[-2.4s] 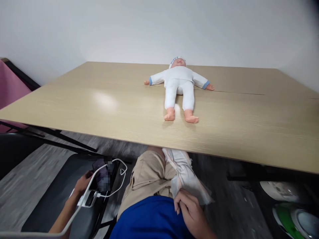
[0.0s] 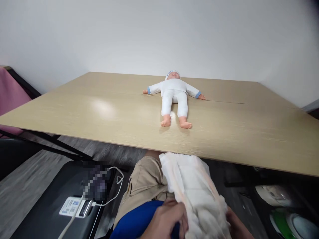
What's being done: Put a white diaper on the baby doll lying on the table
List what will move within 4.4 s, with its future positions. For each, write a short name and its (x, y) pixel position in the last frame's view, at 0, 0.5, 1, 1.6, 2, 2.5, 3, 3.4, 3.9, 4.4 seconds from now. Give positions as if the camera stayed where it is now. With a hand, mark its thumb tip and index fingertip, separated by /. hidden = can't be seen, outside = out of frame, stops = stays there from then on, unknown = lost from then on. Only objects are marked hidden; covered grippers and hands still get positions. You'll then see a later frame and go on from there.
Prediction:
baby doll in white outfit: (174, 92) (174, 92) (174, 92) (174, 92) (174, 92) (174, 92) (173, 88) (177, 80) (174, 79) (172, 86)
white disposable diaper: (195, 196) (188, 170) (179, 161) (176, 157) (176, 150) (175, 152) (176, 146) (173, 122) (171, 107) (171, 102)
left hand: outside/(182, 237) (187, 184)/(174, 178) (177, 173)/(167, 173) (167, 171)/(169, 162) (159, 122)/(167, 115) (167, 116)/(188, 116) (184, 103)/(192, 101) (186, 72)/(189, 64) (184, 69)/(187, 64) (168, 99)/(175, 89)

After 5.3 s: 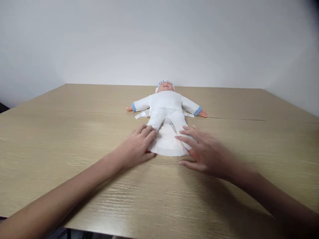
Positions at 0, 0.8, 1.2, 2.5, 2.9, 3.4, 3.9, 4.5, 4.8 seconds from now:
white disposable diaper: (168, 141) (167, 111) (166, 128) (168, 132) (165, 130) (164, 134) (165, 134) (162, 135) (167, 134)
left hand: (156, 152)/(156, 142) (159, 97)/(158, 100) unknown

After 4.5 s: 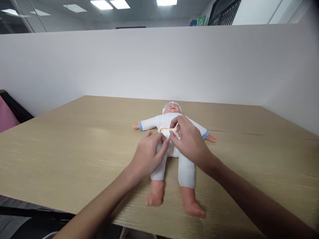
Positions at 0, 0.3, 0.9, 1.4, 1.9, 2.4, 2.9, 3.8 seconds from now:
left hand: (169, 139)/(165, 148) (167, 163)/(163, 158) (171, 151)/(165, 152) (169, 151)/(161, 143) (171, 150)/(165, 151) (170, 149)/(169, 150) (168, 148)/(165, 148) (155, 127)/(150, 122)
right hand: (173, 133)/(172, 131) (181, 162)/(181, 161) (176, 160)/(177, 156) (178, 156)/(181, 156) (178, 152)/(184, 149) (179, 152)/(181, 155) (184, 150)/(185, 151) (190, 129)/(192, 127)

